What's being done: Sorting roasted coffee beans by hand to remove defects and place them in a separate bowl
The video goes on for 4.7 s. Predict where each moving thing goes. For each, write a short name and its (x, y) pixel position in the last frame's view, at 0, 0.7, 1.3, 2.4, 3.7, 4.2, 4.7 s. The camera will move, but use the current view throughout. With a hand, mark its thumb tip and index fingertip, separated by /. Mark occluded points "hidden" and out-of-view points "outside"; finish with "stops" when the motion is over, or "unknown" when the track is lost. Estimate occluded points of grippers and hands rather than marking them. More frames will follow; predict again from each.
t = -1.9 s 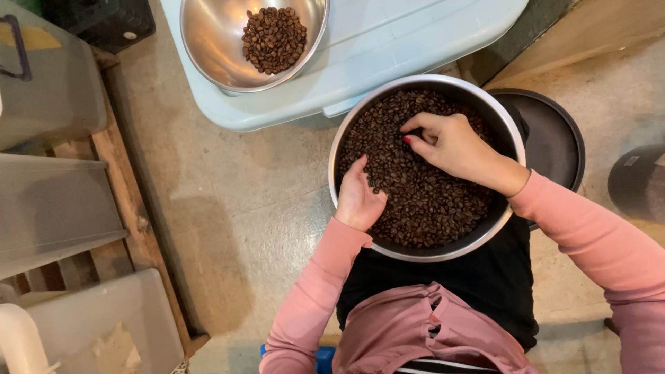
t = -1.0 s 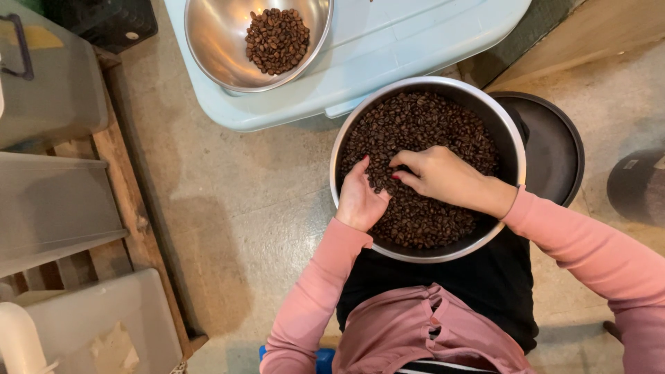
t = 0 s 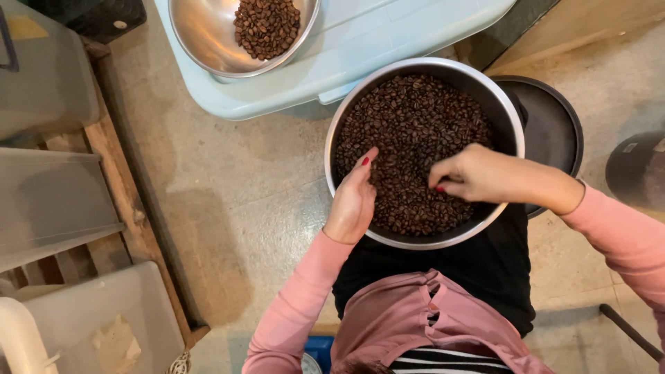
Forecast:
large metal pot of coffee beans: (424, 153) (424, 153) (424, 153) (535, 226) (492, 227) (500, 224) (502, 208)
left hand: (371, 156)/(379, 140) (367, 170)/(369, 155) (372, 169)/(365, 154) (533, 201)/(506, 174) (539, 202)/(533, 186) (652, 193)/(570, 167) (575, 180)/(566, 173)
right hand: (447, 187)/(434, 188) (433, 193)/(427, 193) (193, 31)/(190, 39) outside (655, 273)/outside (643, 255)/outside (592, 214)/(592, 181)

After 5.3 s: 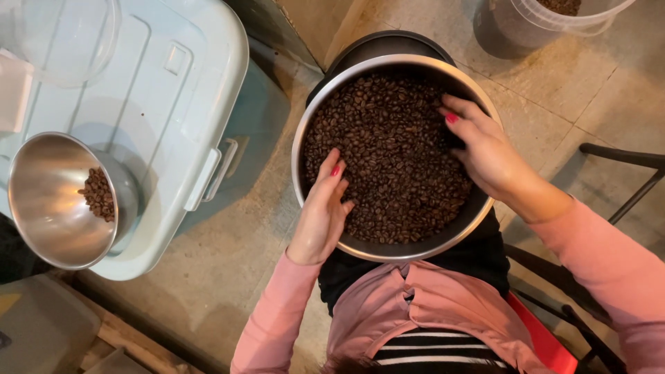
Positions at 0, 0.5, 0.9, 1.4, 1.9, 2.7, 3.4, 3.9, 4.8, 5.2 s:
left hand: (340, 169)/(335, 150) (348, 146)/(366, 130) (345, 145)/(363, 129) (328, 159)/(350, 143) (280, 182)/(294, 175) (273, 221)/(267, 209) (249, 206)/(269, 190) (253, 207)/(274, 195) stops
right hand: (447, 114)/(442, 94) (409, 129)/(409, 96) (408, 172)/(399, 157) (401, 189)/(389, 187) (256, 188)/(249, 184) (311, 164)/(324, 151) (268, 173)/(285, 164) (323, 199)/(301, 190) (290, 177)/(274, 162) (303, 175)/(273, 160)

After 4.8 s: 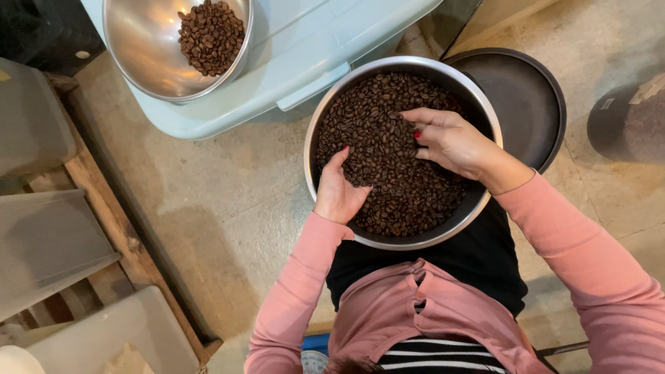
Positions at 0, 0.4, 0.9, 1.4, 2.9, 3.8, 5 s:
right hand: (415, 135)/(397, 111) (418, 141)/(397, 109) (399, 150)/(390, 137) (403, 137)/(404, 133) (422, 148)/(404, 153) (424, 134)/(403, 141) (401, 125)/(395, 126)

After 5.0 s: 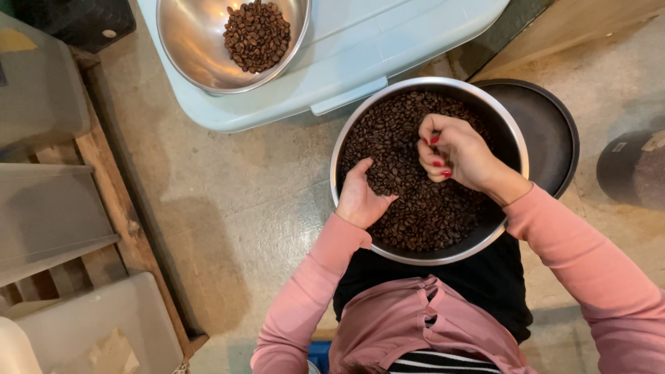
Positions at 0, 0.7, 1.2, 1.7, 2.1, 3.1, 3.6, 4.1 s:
left hand: (370, 153)/(381, 156) (371, 156)/(385, 157) (372, 155)/(386, 155) (374, 154)/(387, 156) (373, 155)/(380, 158) (363, 164)/(376, 157) (368, 182)/(339, 156) (369, 150)/(385, 143)
right hand: (431, 139)/(425, 140) (407, 152)/(399, 149) (427, 137)/(414, 145) (393, 161)/(380, 158) (387, 162)/(383, 163) unknown

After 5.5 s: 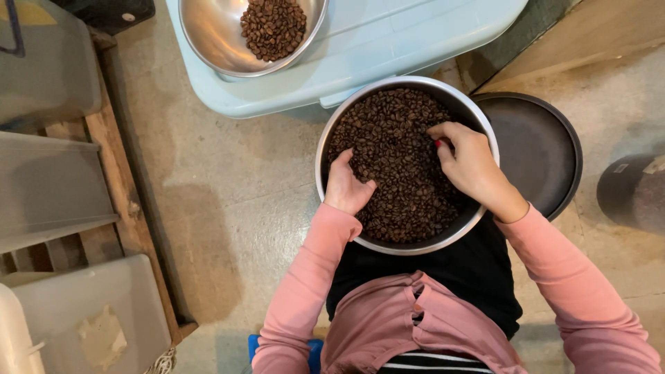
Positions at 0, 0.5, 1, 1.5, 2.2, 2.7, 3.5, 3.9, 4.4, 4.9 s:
right hand: (441, 144)/(430, 133) (418, 163)/(411, 143) (417, 161)/(410, 155) (448, 143)/(430, 135) (432, 121)/(430, 113) (447, 124)/(432, 132) (425, 135)/(412, 124) (398, 187)/(384, 177) (434, 181)/(431, 173) (417, 168)/(409, 164)

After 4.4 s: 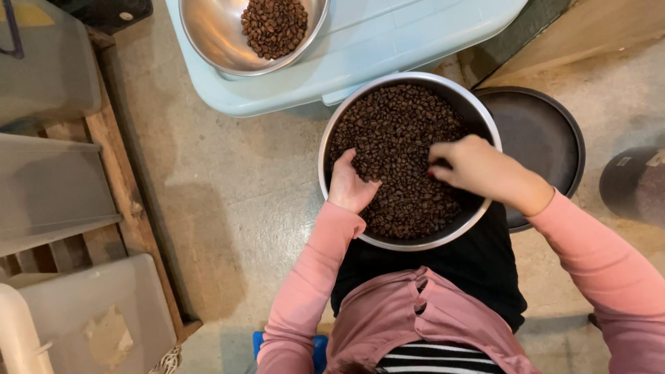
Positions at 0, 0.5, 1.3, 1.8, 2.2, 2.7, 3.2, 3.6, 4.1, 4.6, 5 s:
left hand: (353, 144)/(369, 143) (352, 144)/(368, 143) (352, 144)/(368, 143) (352, 141)/(368, 141) (351, 143)/(365, 143) (352, 142)/(365, 144) (351, 141)/(362, 148) (352, 143)/(363, 147) (353, 145)/(366, 147) (349, 150)/(360, 156) (352, 159)/(367, 155)
right hand: (437, 177)/(434, 169) (420, 164)/(412, 160) (435, 159)/(422, 170) (426, 176)/(413, 169) (420, 216)/(408, 209) (426, 173)/(422, 165) (404, 168)/(399, 166) (413, 156)/(403, 162) (425, 153)/(416, 162) (408, 137)/(394, 123) (410, 194)/(388, 186)

